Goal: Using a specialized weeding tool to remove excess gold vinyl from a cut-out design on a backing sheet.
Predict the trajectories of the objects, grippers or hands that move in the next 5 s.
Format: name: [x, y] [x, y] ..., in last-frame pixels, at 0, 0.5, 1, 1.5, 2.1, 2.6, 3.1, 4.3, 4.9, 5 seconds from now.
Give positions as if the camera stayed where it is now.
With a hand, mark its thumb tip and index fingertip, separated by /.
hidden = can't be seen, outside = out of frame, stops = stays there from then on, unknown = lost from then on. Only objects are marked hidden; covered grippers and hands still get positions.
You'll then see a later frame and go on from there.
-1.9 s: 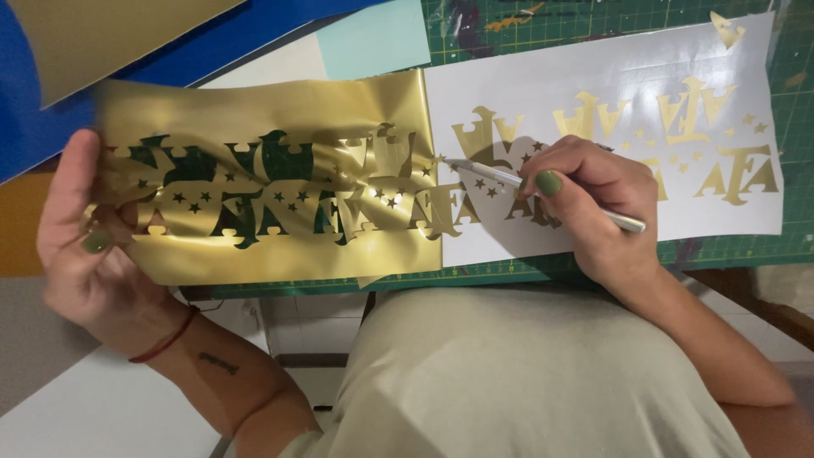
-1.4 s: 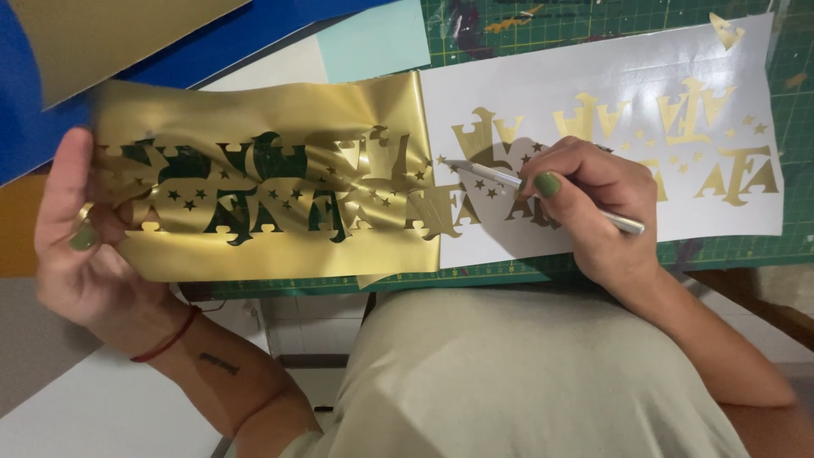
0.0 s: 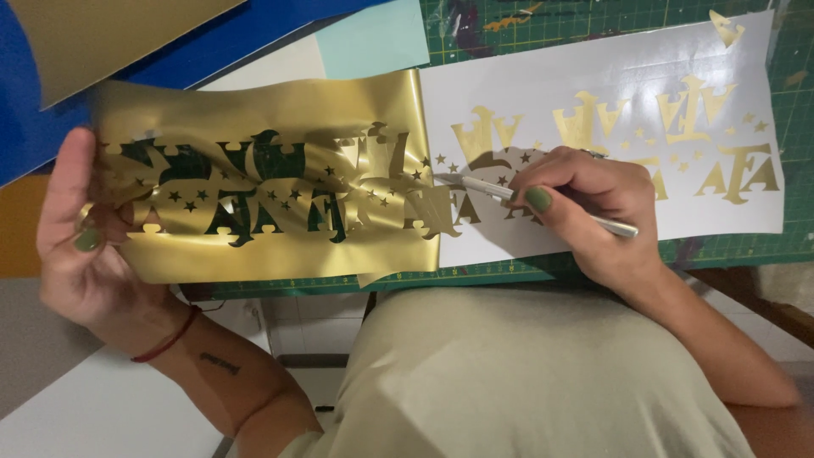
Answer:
gold vinyl sheet with cut-outs: [267, 179] [267, 180] [262, 179] [253, 180] [249, 179] [245, 177] stops
left hand: [92, 227]/[82, 135] [93, 232]/[83, 136] [88, 227]/[75, 137] [75, 231]/[56, 135] [68, 227]/[54, 135] [53, 222]/[47, 140] [64, 223]/[53, 134] [44, 215]/[53, 135] stops
right hand: [535, 188]/[517, 203] [534, 183]/[517, 199] [528, 186]/[515, 199] [528, 184]/[515, 197] [527, 181]/[514, 194] [526, 182]/[514, 195] [551, 185]/[537, 209] [542, 182]/[526, 216] stops

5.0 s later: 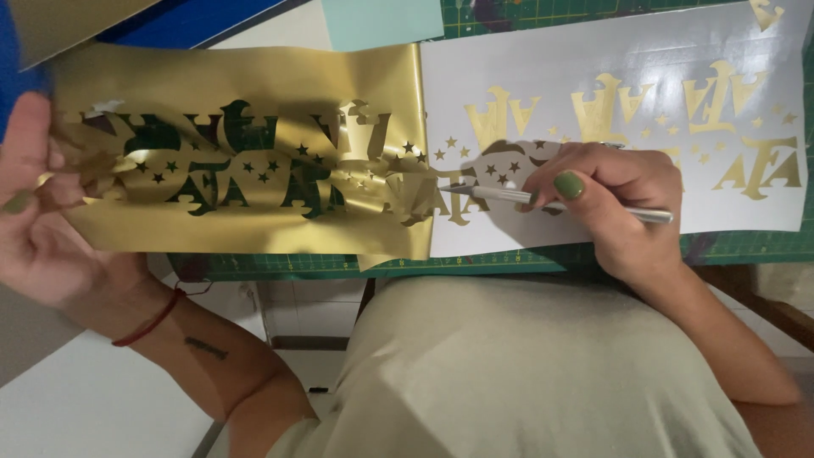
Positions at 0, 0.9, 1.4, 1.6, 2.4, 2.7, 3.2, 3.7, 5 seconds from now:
silver craft knife: [556, 201] [551, 208] [545, 201] [541, 201] [591, 150] [543, 165] [526, 187] [518, 187] [521, 182]
gold vinyl sheet with cut-outs: [239, 151] [231, 153] [235, 150] [236, 150] [245, 161] [255, 161] [260, 161] [264, 161] [230, 175]
left hand: [27, 190]/[36, 100] outside/[18, 110] [8, 184]/[29, 103] [13, 182]/[26, 100] [10, 193]/[36, 116] [16, 188]/[50, 113] [37, 190]/[61, 119] [43, 192]/[69, 112] [94, 201]/outside
right hand: [562, 176]/[543, 208] [545, 182]/[529, 210] [549, 179]/[531, 203] [538, 187]/[523, 203] [600, 135]/[586, 143] [546, 150]/[536, 163] [521, 181]/[518, 187] [517, 183]/[508, 187] [518, 177]/[510, 179]

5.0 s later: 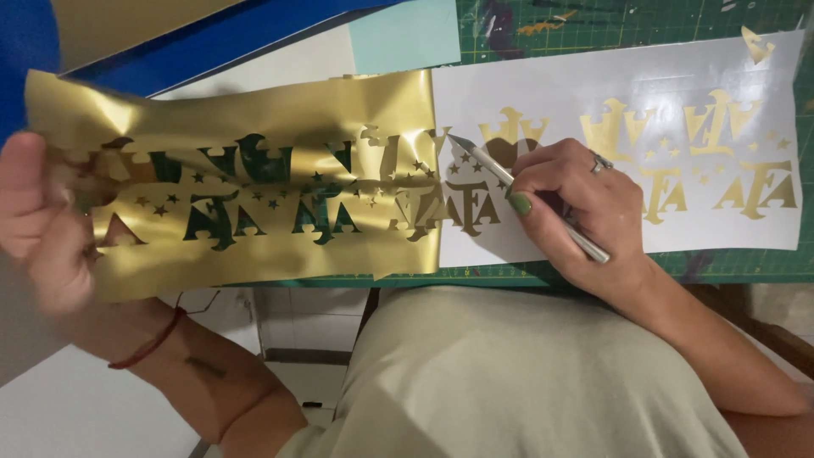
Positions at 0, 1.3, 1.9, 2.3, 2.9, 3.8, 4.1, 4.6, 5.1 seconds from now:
silver craft knife: [528, 196] [530, 195] [529, 195] [550, 210] [530, 217] [535, 215] [535, 215] [541, 213] [535, 218]
gold vinyl sheet with cut-outs: [247, 184] [228, 191] [222, 188] [224, 191] [235, 195] [234, 189] [233, 176] stops
left hand: [117, 205]/[34, 137] [61, 255]/[46, 261] [62, 231]/[25, 186] [69, 240]/[26, 190] [83, 245]/[8, 154] [79, 236]/[8, 153] [77, 233]/[2, 149] [82, 235]/[31, 156] [79, 236]/[30, 155]
right hand: [525, 191]/[517, 193] [525, 189]/[521, 192] [523, 188]/[519, 193] [547, 197]/[532, 208] [522, 201]/[509, 219] [527, 194]/[516, 214] [527, 195]/[516, 215] [539, 191]/[525, 214] [537, 198]/[518, 219]

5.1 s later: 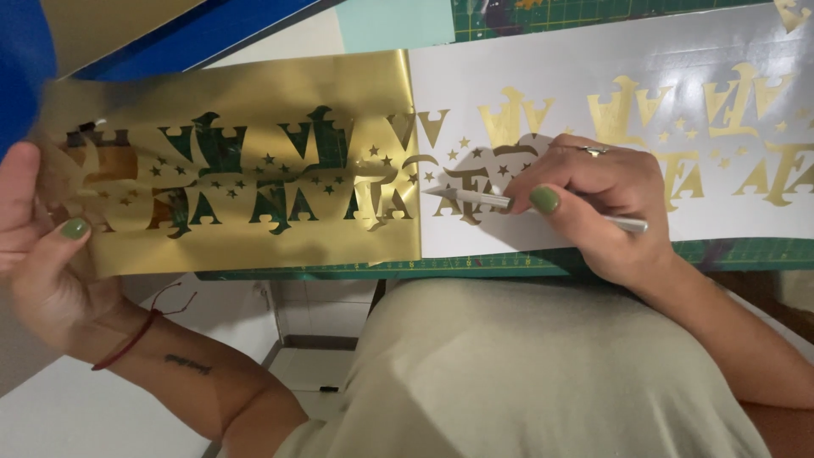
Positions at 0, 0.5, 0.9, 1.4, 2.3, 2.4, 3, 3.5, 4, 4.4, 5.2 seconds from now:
silver craft knife: [535, 209] [528, 207] [528, 206] [523, 207] [519, 208] [518, 208] [516, 204] [512, 201] [507, 201] [508, 198] [538, 177]
gold vinyl sheet with cut-outs: [233, 165] [232, 167] [232, 167] [224, 164] [208, 166] [207, 167] [205, 166] stops
left hand: [81, 228]/[27, 149] [82, 229]/[24, 148] [80, 230]/[22, 149] [67, 223]/[9, 144] [51, 223]/outside [49, 223]/outside [47, 225]/outside [47, 226]/outside [46, 225]/outside [45, 226]/[13, 200] [49, 228]/[15, 204]
right hand: [538, 187]/[518, 209] [519, 197]/[512, 204] [521, 194]/[513, 204] [514, 194]/[507, 201] [510, 196]/[506, 202] [510, 196]/[504, 199] [519, 208]/[506, 204] [517, 190]/[499, 196] [512, 193]/[493, 197] [515, 189]/[498, 195] [566, 159]/[539, 171]

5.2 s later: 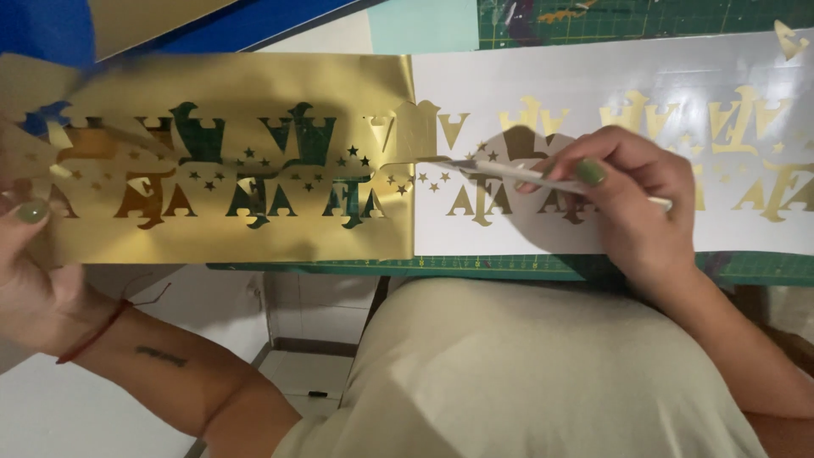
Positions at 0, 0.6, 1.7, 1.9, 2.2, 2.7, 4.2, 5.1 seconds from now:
silver craft knife: [552, 181] [535, 144] [521, 123] [523, 122] [518, 125] [529, 126] [519, 154] [528, 148]
gold vinyl sheet with cut-outs: [206, 159] [224, 165] [219, 164] [217, 168] [216, 162] [213, 167] [205, 169] [200, 166]
left hand: [46, 211]/[13, 184] [70, 207]/[59, 171] [67, 213]/[67, 216] [63, 210]/[48, 173] [62, 206]/[71, 201] [52, 208]/[26, 173] [33, 217]/[23, 219] [14, 209]/[16, 221]
right hand: [581, 164]/[553, 175] [551, 124]/[528, 136] [533, 99]/[522, 126] [543, 95]/[525, 125] [534, 103]/[519, 128] [553, 97]/[537, 126] [526, 113]/[510, 159] [549, 111]/[531, 152]

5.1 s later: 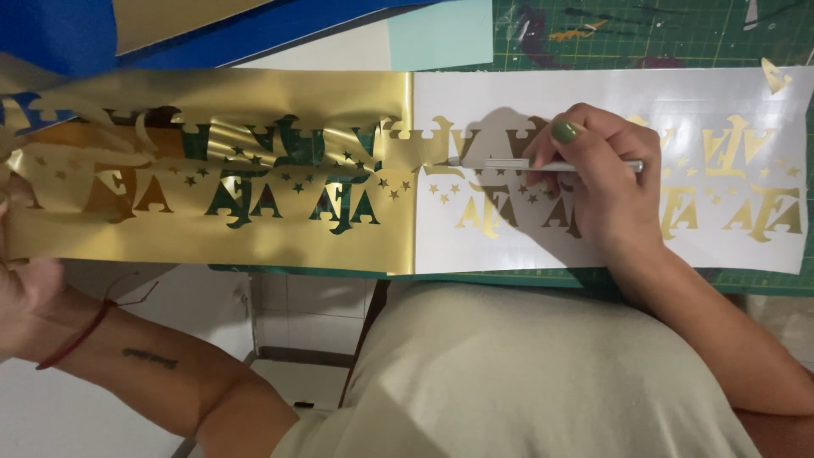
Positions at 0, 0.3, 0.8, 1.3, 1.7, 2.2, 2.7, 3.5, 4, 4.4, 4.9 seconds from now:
silver craft knife: [537, 164] [531, 164] [529, 163] [549, 161] [545, 161] [540, 162] [533, 162] [554, 158] [539, 157] [537, 156] [556, 158]
left hand: [4, 205]/[5, 217] outside [8, 201]/[5, 199] [13, 195]/[14, 179] [20, 194]/[5, 187] [20, 193]/[1, 187] [25, 195]/[15, 210] [26, 187]/[1, 179] [34, 189]/[8, 177] [38, 193]/[10, 172] [36, 191]/[7, 156]
right hand: [559, 129]/[539, 169] [553, 127]/[532, 167] [551, 123]/[529, 165] [576, 120]/[560, 168] [571, 121]/[554, 168] [561, 123]/[547, 164] [557, 123]/[535, 166] [581, 114]/[566, 163] [567, 116]/[549, 163] [569, 113]/[545, 162] [583, 113]/[564, 162]

